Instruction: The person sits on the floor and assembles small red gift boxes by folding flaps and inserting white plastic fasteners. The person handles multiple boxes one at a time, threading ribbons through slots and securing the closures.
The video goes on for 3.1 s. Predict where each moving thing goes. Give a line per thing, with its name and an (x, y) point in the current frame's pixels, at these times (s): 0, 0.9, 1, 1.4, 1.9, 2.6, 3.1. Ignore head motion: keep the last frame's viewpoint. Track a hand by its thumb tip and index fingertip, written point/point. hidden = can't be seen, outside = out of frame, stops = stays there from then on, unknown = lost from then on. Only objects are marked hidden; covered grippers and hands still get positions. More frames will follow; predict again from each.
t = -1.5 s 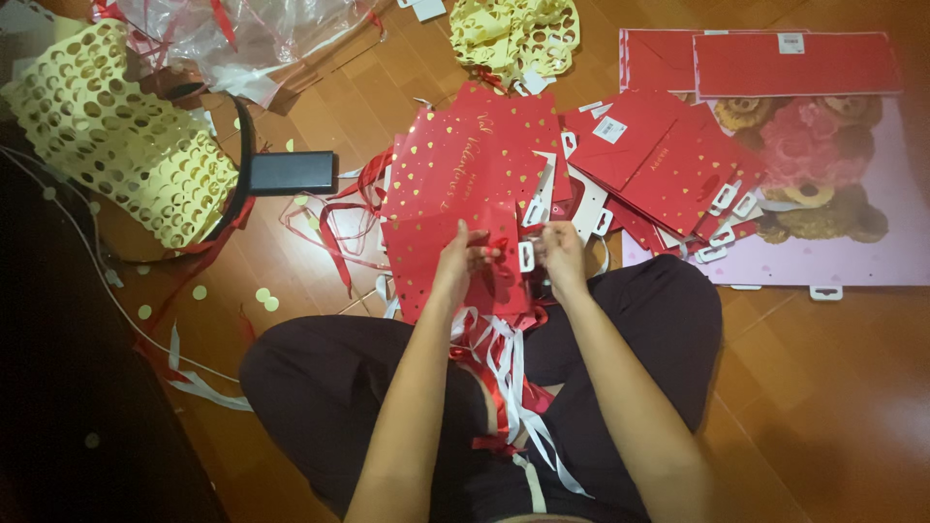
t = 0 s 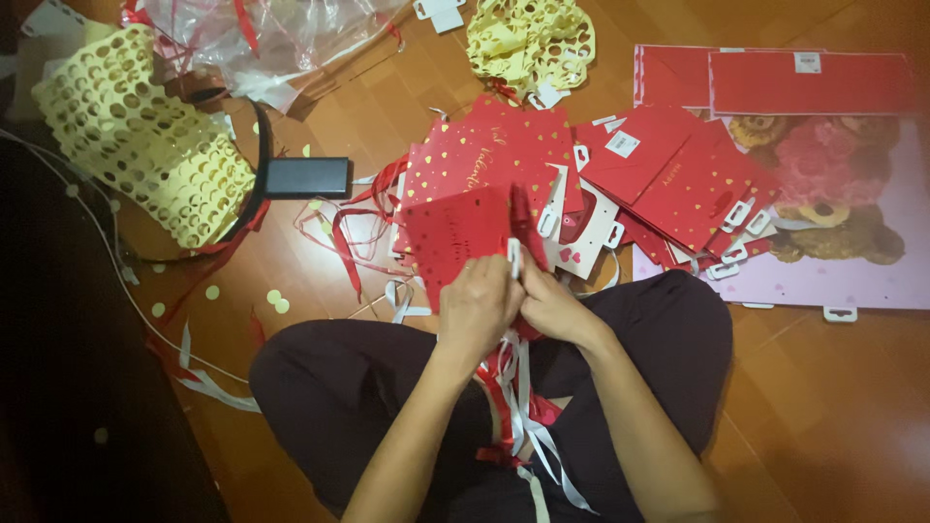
small red gift bag with gold hearts and white hang tab: (468, 244) (512, 287) (515, 276) (485, 189) (450, 228) (459, 228) (464, 229)
left hand: (514, 280)/(501, 278) (494, 288)/(497, 272) (492, 283)/(494, 274) (475, 234)/(468, 223) (504, 255)/(489, 247) (501, 260)/(496, 254) (501, 264)/(500, 254)
right hand: (523, 297)/(509, 254) (551, 268)/(538, 215) (550, 253)/(541, 227) (551, 229)/(553, 221) (531, 271)/(525, 268) (545, 257)/(544, 253) (527, 258)/(530, 250)

